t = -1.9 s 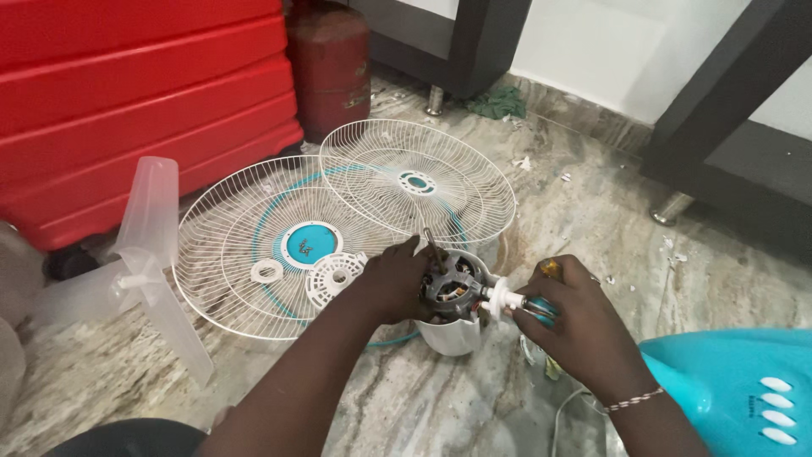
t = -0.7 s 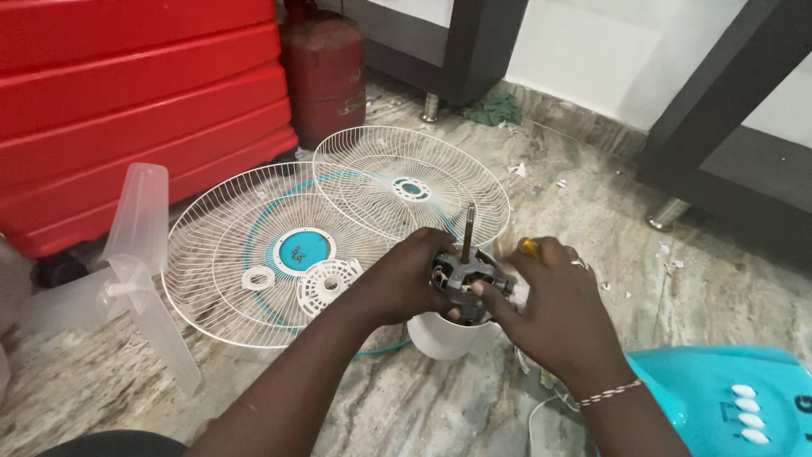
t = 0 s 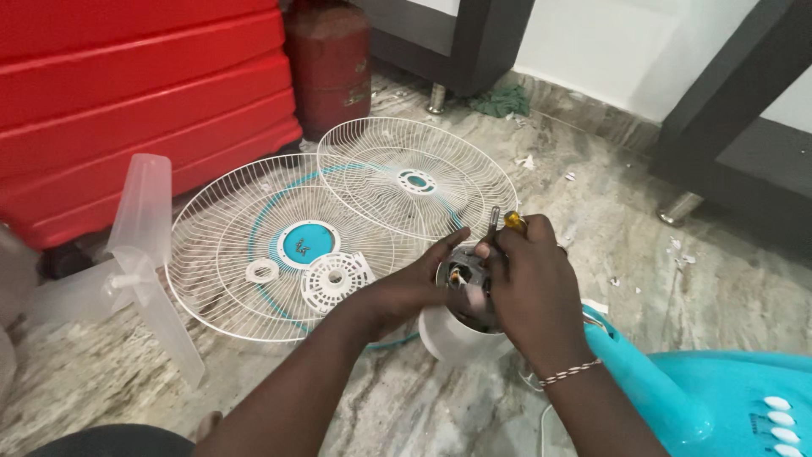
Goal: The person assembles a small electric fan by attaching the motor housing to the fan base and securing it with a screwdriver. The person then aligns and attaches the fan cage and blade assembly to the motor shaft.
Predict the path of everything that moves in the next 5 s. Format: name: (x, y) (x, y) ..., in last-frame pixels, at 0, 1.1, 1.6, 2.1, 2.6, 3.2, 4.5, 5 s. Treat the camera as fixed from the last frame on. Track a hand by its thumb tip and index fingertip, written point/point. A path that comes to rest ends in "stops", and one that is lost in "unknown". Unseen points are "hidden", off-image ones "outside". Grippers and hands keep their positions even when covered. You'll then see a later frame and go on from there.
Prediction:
turquoise table fan with white motor housing: (463, 333) (496, 332) (492, 321) (452, 328) (488, 323) (487, 320) (499, 307) (527, 271)
yellow-handled screwdriver: (514, 221) (554, 229) (569, 222) (516, 237) (565, 218) (567, 230) (587, 224) (738, 231)
left hand: (479, 305)/(470, 236) (489, 302)/(485, 268) (443, 285)/(469, 296) (402, 273)/(451, 292) (438, 275)/(447, 275) (441, 264)/(436, 302) (449, 263)/(443, 299) (471, 175)/(440, 214)
right hand: (492, 255)/(497, 248) (524, 258)/(526, 251) (523, 247)/(533, 244) (484, 273)/(491, 258) (523, 244)/(538, 242) (521, 257)/(531, 256) (538, 248)/(545, 249) (674, 223)/(630, 229)

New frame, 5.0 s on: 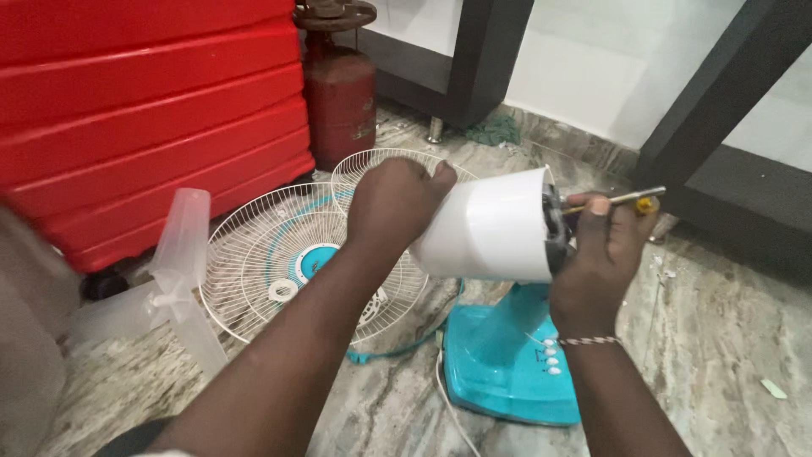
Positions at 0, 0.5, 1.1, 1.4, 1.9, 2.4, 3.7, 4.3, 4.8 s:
turquoise table fan with white motor housing: (495, 248) (493, 243) (472, 243) (464, 247) (445, 250) (438, 250) (430, 252) (439, 256) (443, 261)
yellow-handled screwdriver: (644, 204) (750, 110) (499, 123) (494, 122) (490, 127) (489, 133) stops
left hand: (447, 171)/(423, 206) (439, 172)/(417, 195) (415, 188)/(424, 174) (417, 193)/(406, 183) (410, 172)/(390, 192) (413, 189)/(396, 185) (392, 183)/(378, 188) (389, 190)/(393, 184) (410, 195)/(392, 201)
right hand: (600, 201)/(571, 209) (616, 121)/(644, 115) (449, 176)/(471, 167) (445, 181)/(464, 172) (432, 181)/(467, 173) (433, 182)/(470, 171) (429, 183)/(467, 178) stops

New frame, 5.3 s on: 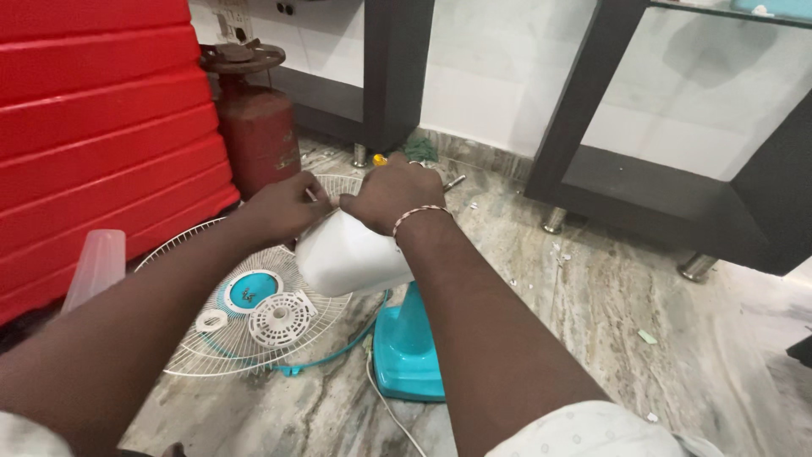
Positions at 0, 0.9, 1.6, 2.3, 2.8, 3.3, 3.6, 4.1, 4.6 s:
left hand: (331, 199)/(319, 210) (323, 195)/(303, 230) (319, 226)/(321, 216) (324, 209)/(305, 226) (321, 218)/(320, 206) (324, 220)/(326, 208) (325, 227)/(326, 210) (328, 214)/(320, 219) (342, 201)/(314, 236)

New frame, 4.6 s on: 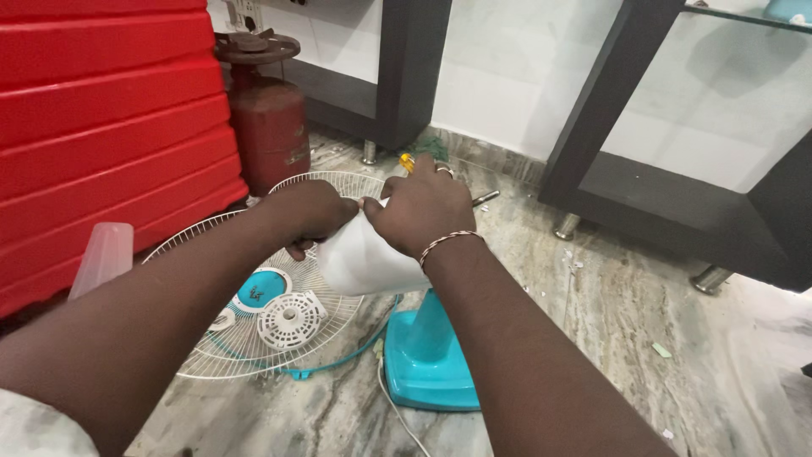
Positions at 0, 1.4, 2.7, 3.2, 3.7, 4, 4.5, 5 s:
turquoise table fan with white motor housing: (376, 265) (422, 246) (392, 266) (383, 263) (396, 260) (407, 264) (376, 261) (398, 273)
yellow-handled screwdriver: (407, 163) (276, 231) (233, 348) stops
left hand: (358, 202)/(326, 238) (305, 261)/(319, 266) (402, 266)/(380, 226) (396, 270)/(376, 224) (397, 269)/(375, 221) (398, 272)/(375, 221) (402, 279)/(373, 224) (359, 232)/(369, 228)
right hand: (364, 205)/(388, 201) (281, 220)/(297, 193) (357, 224)/(364, 211) (371, 211)/(372, 209) (370, 218)/(368, 214) (369, 218)/(355, 216) (344, 217)/(367, 212) (353, 210)/(377, 206)

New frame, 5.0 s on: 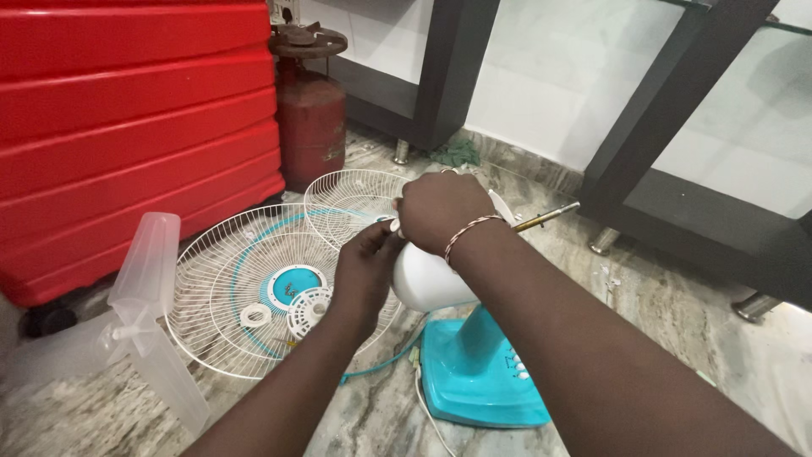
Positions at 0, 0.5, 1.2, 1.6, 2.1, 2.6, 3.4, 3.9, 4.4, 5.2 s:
left hand: (402, 236)/(411, 232) (407, 230)/(407, 230) (403, 235)/(410, 217) (407, 237)/(407, 220) (412, 238)/(414, 202) (404, 240)/(411, 212) (393, 220)/(385, 222) (399, 233)/(397, 213) (395, 229)/(382, 221) (391, 231)/(389, 214)
right hand: (398, 213)/(421, 211) (421, 216)/(432, 212) (416, 218)/(424, 213) (424, 218)/(429, 205) (420, 222)/(432, 205) (415, 218)/(420, 210) (420, 224)/(438, 212) (428, 224)/(443, 211) (424, 224)/(441, 210) (420, 235)/(433, 202)

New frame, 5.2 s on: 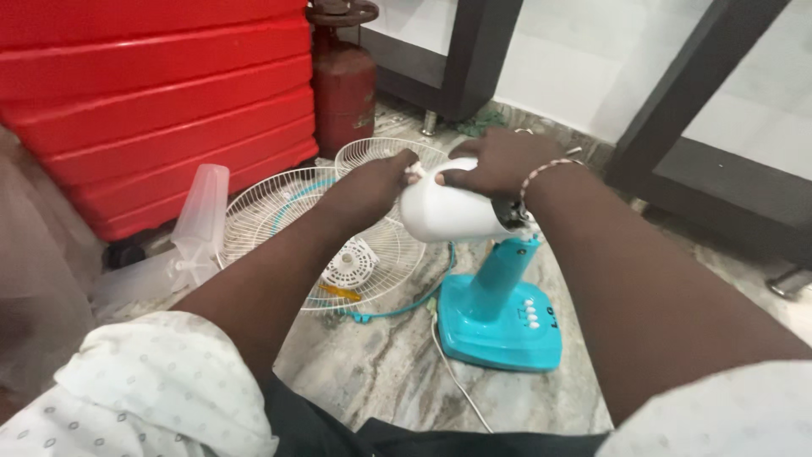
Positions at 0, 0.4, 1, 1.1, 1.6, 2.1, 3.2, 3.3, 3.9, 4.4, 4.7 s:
turquoise table fan with white motor housing: (459, 216) (450, 214) (441, 217) stops
left hand: (413, 179)/(412, 165) (406, 177)/(405, 168) (402, 171)/(396, 174) (392, 175)/(392, 177) (420, 166)/(408, 164) (409, 163)/(400, 170) (414, 166)/(414, 154) (416, 165)/(412, 155) (411, 166)/(415, 149) (419, 161)/(410, 152) (411, 176)/(407, 165)
right hand: (439, 180)/(453, 154) (430, 178)/(447, 152) (427, 182)/(445, 153) (426, 181)/(446, 156) stops

